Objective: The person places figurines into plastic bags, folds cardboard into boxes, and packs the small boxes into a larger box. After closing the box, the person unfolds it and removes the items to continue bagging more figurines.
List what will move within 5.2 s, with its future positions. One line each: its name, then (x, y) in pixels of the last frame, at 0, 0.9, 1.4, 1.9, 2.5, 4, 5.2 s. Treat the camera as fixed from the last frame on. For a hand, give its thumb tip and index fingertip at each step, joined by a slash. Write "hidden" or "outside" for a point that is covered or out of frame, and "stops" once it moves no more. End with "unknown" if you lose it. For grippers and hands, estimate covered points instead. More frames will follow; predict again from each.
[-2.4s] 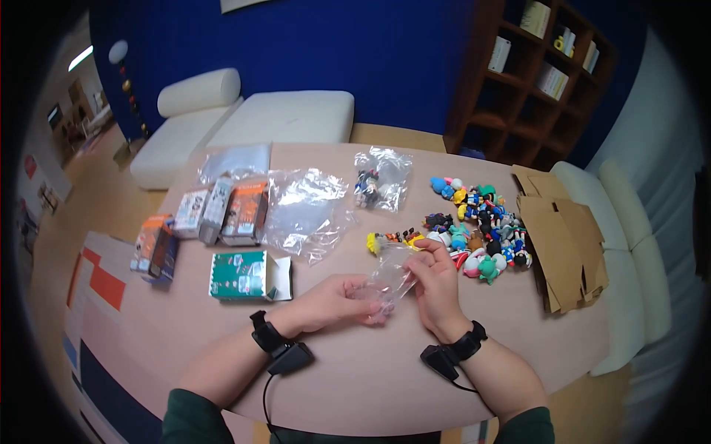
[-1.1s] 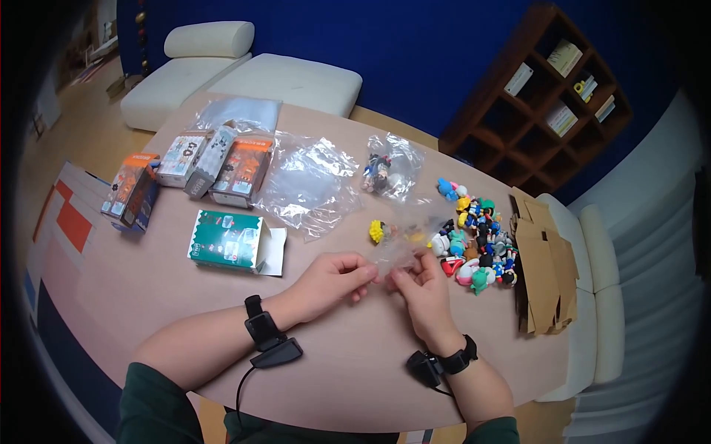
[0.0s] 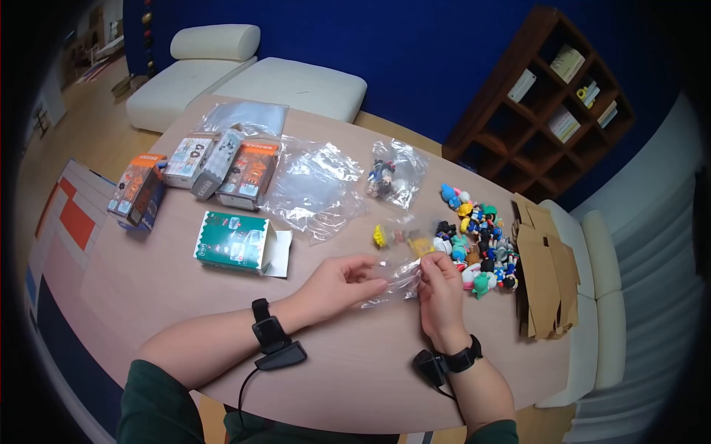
clear plastic bag: (398, 266) (396, 304) (399, 303) (394, 303) (390, 306) (375, 304) (394, 286)
yellow SpongeBob figurine: (421, 245) (421, 245) (421, 245) (421, 245) (421, 245) (411, 291) (384, 300)
left hand: (379, 281)/(388, 267) (386, 307)/(386, 307) (382, 301)/(381, 298) (389, 318)/(401, 268) (388, 330)/(404, 279) (390, 316)/(403, 284) (392, 303)/(402, 267)
right hand: (425, 258)/(421, 260) (416, 278)/(427, 273) (422, 298)/(435, 280) (408, 339)/(391, 303) (401, 341)/(380, 310) (406, 300)/(418, 281) (425, 270)/(439, 258)

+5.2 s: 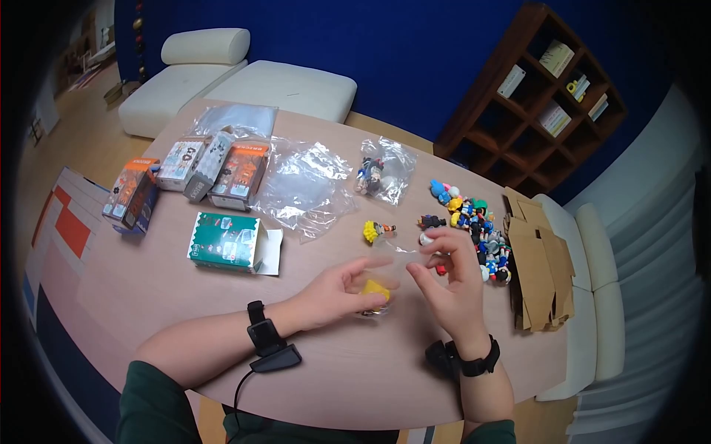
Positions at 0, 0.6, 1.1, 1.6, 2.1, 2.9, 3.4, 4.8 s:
clear plastic bag: (383, 280) (365, 257) (357, 247) (375, 267) (373, 271) (363, 298) (363, 299) (386, 244)
yellow SpongeBob figurine: (375, 295) (361, 272) (355, 261) (365, 283) (365, 286) (360, 316) (361, 317) (385, 268)
left hand: (383, 297)/(391, 261) (348, 242)/(375, 246) (335, 229)/(360, 230) (359, 254)/(370, 242) (347, 251)/(360, 248) (365, 266)/(368, 263) (365, 268)/(367, 267) (358, 254)/(369, 244)
right hand: (413, 262)/(426, 250) (389, 266)/(393, 262) (373, 278)/(373, 274) (394, 265)/(391, 249) (388, 267)/(380, 266) (384, 266)/(381, 263) (380, 270)/(377, 265) (396, 269)/(398, 251)

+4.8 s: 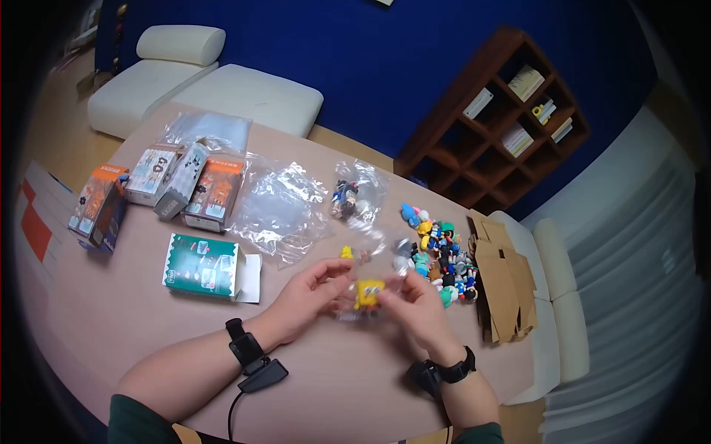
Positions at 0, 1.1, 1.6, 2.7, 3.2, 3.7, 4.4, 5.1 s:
clear plastic bag: (370, 272) (371, 215) stops
yellow SpongeBob figurine: (369, 295) (366, 232) stops
clear plastic bag: hidden hidden (286, 229) (349, 290) (350, 308) (362, 300) (354, 299) (362, 319)
left hand: (343, 283)/(351, 271) (344, 281)/(362, 287) (334, 318)/(326, 332) (354, 299)/(363, 300) (357, 315)/(361, 312) (365, 313)/(374, 304) (358, 306)/(368, 272) (372, 338)/(385, 297)
right hand: (380, 296)/(380, 278) (363, 239)/(367, 220) (289, 271)/(286, 249) (395, 303)/(397, 263) (383, 300)/(394, 256) (401, 285)/(400, 275) (384, 313)/(382, 298) (379, 353)/(359, 320)

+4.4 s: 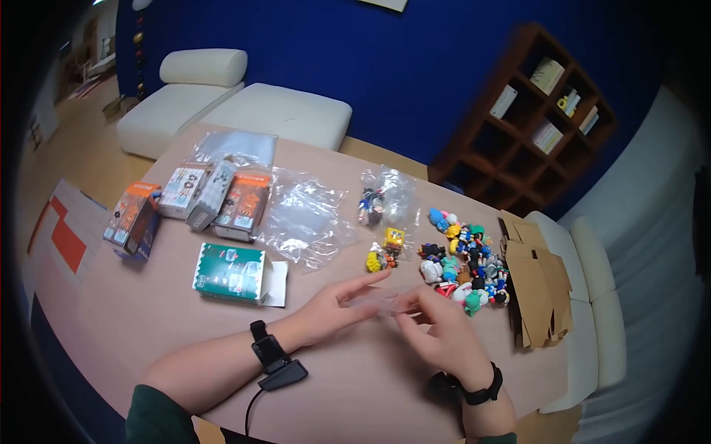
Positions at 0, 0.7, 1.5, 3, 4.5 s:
clear plastic bag: (372, 302) (367, 320) (354, 280) (358, 327) (370, 294)
white figurine: (431, 271) (431, 271) (424, 278) (376, 317) (373, 324)
left hand: (377, 309)/(389, 276) (385, 339)/(405, 300) (361, 292)/(378, 293) (368, 320)/(391, 311) (372, 302)/(378, 283)
right hand: (400, 315)/(399, 300) (396, 356)/(376, 322) (438, 292)/(434, 264) (402, 326)/(393, 305) (406, 280)/(398, 282)

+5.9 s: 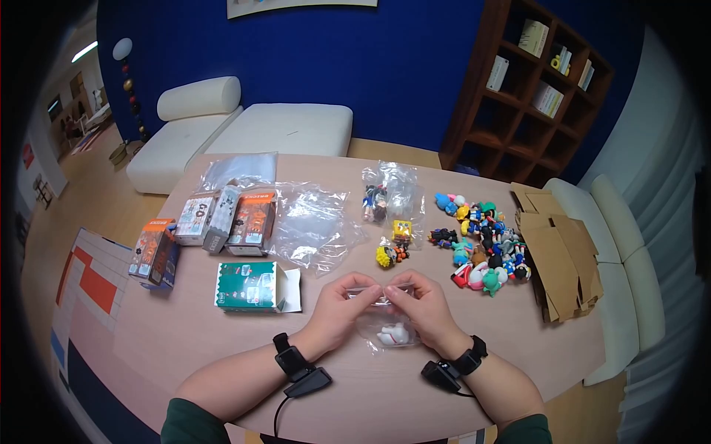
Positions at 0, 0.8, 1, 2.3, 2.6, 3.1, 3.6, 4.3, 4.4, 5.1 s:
clear plastic bag: (386, 320) (380, 321) (376, 322) (380, 192) stops
white figurine: (392, 334) (390, 334) (388, 336) (369, 206) stops
clear plastic bag: hidden hidden hidden hidden (333, 215) (315, 213) (376, 325) (384, 319) (388, 317) (394, 316)
left hand: (375, 290)/(377, 287) (373, 289)/(374, 286) (376, 296)/(376, 286) (353, 186)/(338, 169) (341, 249)/(328, 233) (321, 191)/(310, 197) (378, 281)/(379, 282) (398, 313)/(392, 310) (401, 312)/(391, 311) (404, 331)/(409, 288)
right hand: (388, 288)/(385, 288) (384, 289)/(383, 287) (387, 295)/(384, 294) (427, 255)/(413, 257) (420, 257)/(409, 260) (424, 256)/(411, 261) (403, 280)/(396, 274) (410, 296)/(411, 280) (414, 300)/(414, 285) (415, 334)/(407, 306)

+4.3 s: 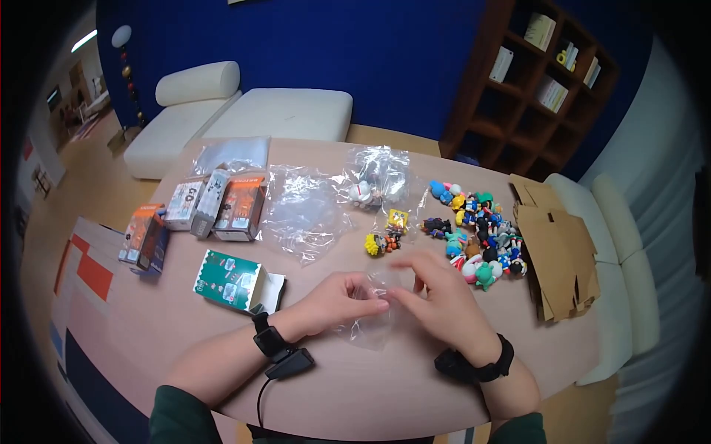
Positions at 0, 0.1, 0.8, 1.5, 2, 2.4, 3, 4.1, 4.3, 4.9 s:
clear plastic bag: (370, 311) (372, 309) (378, 308) (380, 291) (338, 284) (346, 287) (362, 319) (379, 285) (385, 278) (372, 299)
yellow-haired orange figurine: (381, 243) (381, 243) (381, 243) (381, 243) (384, 257) (387, 276) (385, 307) (391, 300) (387, 294) (377, 315)
left hand: (385, 305)/(378, 301) (387, 304)/(377, 303) (388, 325)/(396, 280) (377, 276)/(390, 270) (334, 239)/(352, 245) (342, 249)/(362, 248) (378, 303)/(392, 287) (367, 273)/(396, 272) (372, 280)/(388, 265) (362, 276)/(361, 274)
right hand: (396, 288)/(398, 271) (400, 292)/(400, 277) (399, 330)/(392, 299) (423, 260)/(407, 247) (395, 269)/(397, 247) (395, 286)/(395, 271) (396, 309)/(392, 289) (417, 242)/(414, 246) (412, 245)/(409, 249) (383, 276)/(383, 275)

